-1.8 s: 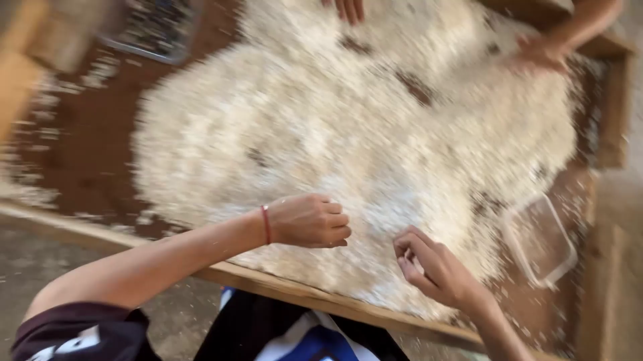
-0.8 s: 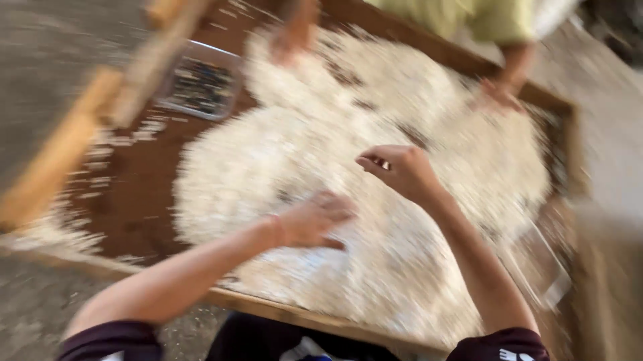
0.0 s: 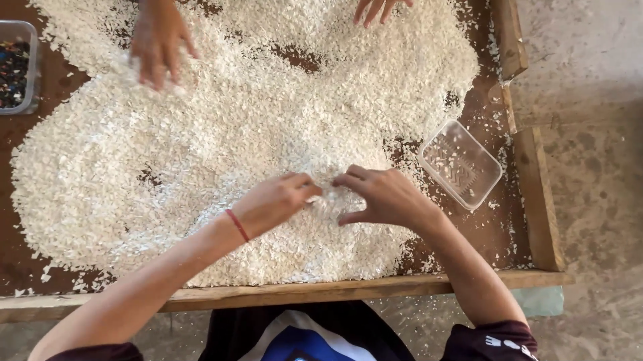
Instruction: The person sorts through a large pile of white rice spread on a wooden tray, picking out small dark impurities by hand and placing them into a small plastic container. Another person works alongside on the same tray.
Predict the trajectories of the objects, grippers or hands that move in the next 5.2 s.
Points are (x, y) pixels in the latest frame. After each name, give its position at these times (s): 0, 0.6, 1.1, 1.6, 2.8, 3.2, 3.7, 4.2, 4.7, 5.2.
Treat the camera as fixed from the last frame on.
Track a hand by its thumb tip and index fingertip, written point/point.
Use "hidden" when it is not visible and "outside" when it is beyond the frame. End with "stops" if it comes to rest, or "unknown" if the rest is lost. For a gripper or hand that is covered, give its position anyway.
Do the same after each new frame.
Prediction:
left hand: (304, 206)/(316, 197) (310, 217)/(321, 193) (295, 184)/(298, 180) (308, 224)/(318, 201) (310, 204)/(297, 200) (308, 209)/(308, 196) (308, 199)/(298, 195) (307, 206)/(303, 177) (313, 172)/(320, 153) (277, 129)/(277, 124)
right hand: (337, 229)/(334, 188) (349, 200)/(343, 184) (344, 218)/(332, 209) (341, 228)/(335, 205) (325, 227)/(319, 222) (340, 204)/(319, 200) (335, 197)/(324, 190) (360, 174)/(348, 166) (361, 167)/(358, 157) (331, 184)/(319, 175)

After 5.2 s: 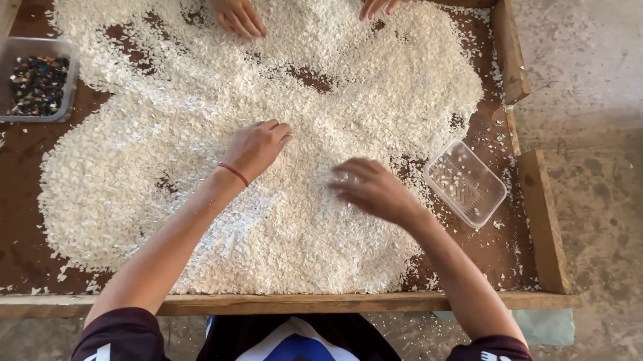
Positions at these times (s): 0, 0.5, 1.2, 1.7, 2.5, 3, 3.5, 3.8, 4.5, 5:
left hand: (287, 142)/(288, 138) (311, 167)/(315, 149) (323, 160)/(320, 134) (348, 199)/(350, 187) (330, 166)/(328, 157) (326, 188)/(337, 174) (336, 190)/(347, 180) (333, 188)/(340, 182) (329, 188)/(343, 179) (330, 189)/(338, 180)
right hand: (338, 196)/(326, 186) (369, 158)/(370, 143) (375, 163)/(371, 154) (381, 187)/(373, 180) (354, 206)/(347, 197) (375, 171)/(371, 165) (361, 184)/(359, 181) (359, 181)/(357, 176) (352, 180)/(354, 171) (361, 178)/(363, 172)

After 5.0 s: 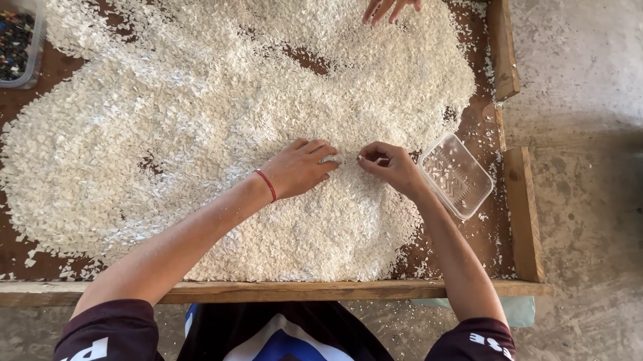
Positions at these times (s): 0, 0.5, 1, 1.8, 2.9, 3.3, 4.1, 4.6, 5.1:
left hand: (326, 177)/(334, 168) (326, 175)/(332, 168) (327, 177)/(337, 170) (343, 168)/(345, 163) outside outside (340, 178)/(342, 166) (354, 163)/(350, 159) (357, 157)/(364, 132)
right hand: (359, 167)/(360, 161) (348, 168)/(349, 161) (346, 167)/(349, 161) (355, 168)/(356, 160) (349, 181)/(355, 172) (360, 176)/(366, 167) (369, 190)/(378, 169) (412, 153)/(405, 151) (365, 166)/(366, 143)

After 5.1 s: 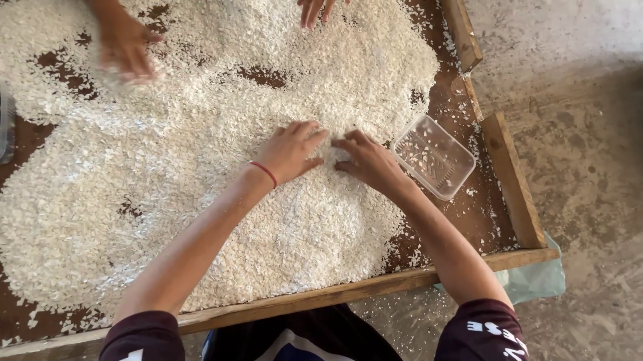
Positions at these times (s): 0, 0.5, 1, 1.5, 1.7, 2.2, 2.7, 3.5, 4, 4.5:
left hand: (325, 160)/(328, 134) (304, 147)/(304, 143) (349, 133)/(351, 127) (348, 133)/(346, 128) (347, 131)/(344, 129) (346, 127)/(345, 124) (345, 135)/(343, 131) (352, 119)/(353, 118) (351, 127)/(353, 124) (316, 133)/(320, 128)
right hand: (336, 167)/(333, 144) (381, 118)/(370, 118) (392, 111)/(382, 120) (399, 110)/(388, 122) (399, 111)/(388, 124) (400, 112)/(389, 124) (400, 113)/(392, 130) (384, 123)/(381, 123) (375, 135)/(372, 127) (368, 139)/(369, 130)

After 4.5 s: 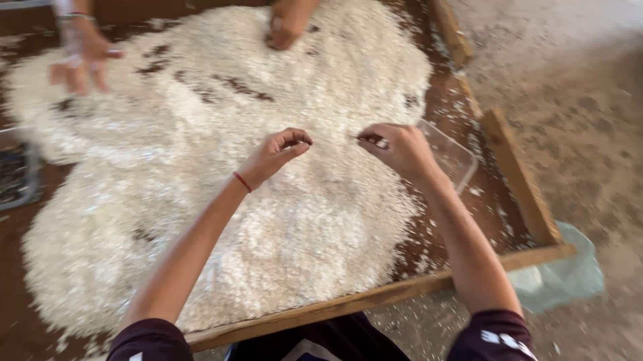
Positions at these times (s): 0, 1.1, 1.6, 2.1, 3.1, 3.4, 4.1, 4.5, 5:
left hand: (307, 146)/(312, 141) outside (113, 160)/(118, 169) (364, 241)/(370, 198) (344, 203)/(349, 193) (325, 169)/(328, 152) (289, 226)/(293, 205) (275, 196)/(263, 200) (279, 196)/(276, 177)
right hand: (359, 147)/(359, 138) (358, 165)/(353, 152) (347, 170)/(348, 165) (380, 183)/(381, 179) (376, 142)/(372, 142) (374, 186)/(371, 184) (329, 259)/(318, 216) (331, 212)/(323, 208) (315, 222)/(312, 202)

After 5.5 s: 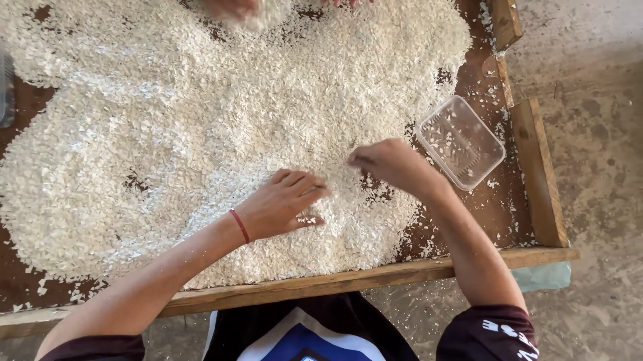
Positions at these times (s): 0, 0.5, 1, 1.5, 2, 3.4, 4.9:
small dark impurity: hidden (323, 217) (322, 217) (321, 216) (325, 218) (320, 191) hidden
left hand: (324, 227)/(325, 194) (296, 176)/(292, 175) (300, 176)/(294, 167) (323, 226)/(314, 212) (324, 226)/(315, 212) (316, 193)/(309, 193) (264, 140)/(262, 141)
right hand: (359, 168)/(354, 163) (340, 195)/(337, 176) (330, 220)/(324, 212) (332, 218)/(326, 212) (333, 224)/(327, 216) (327, 195)/(324, 188) (321, 220)/(318, 211)

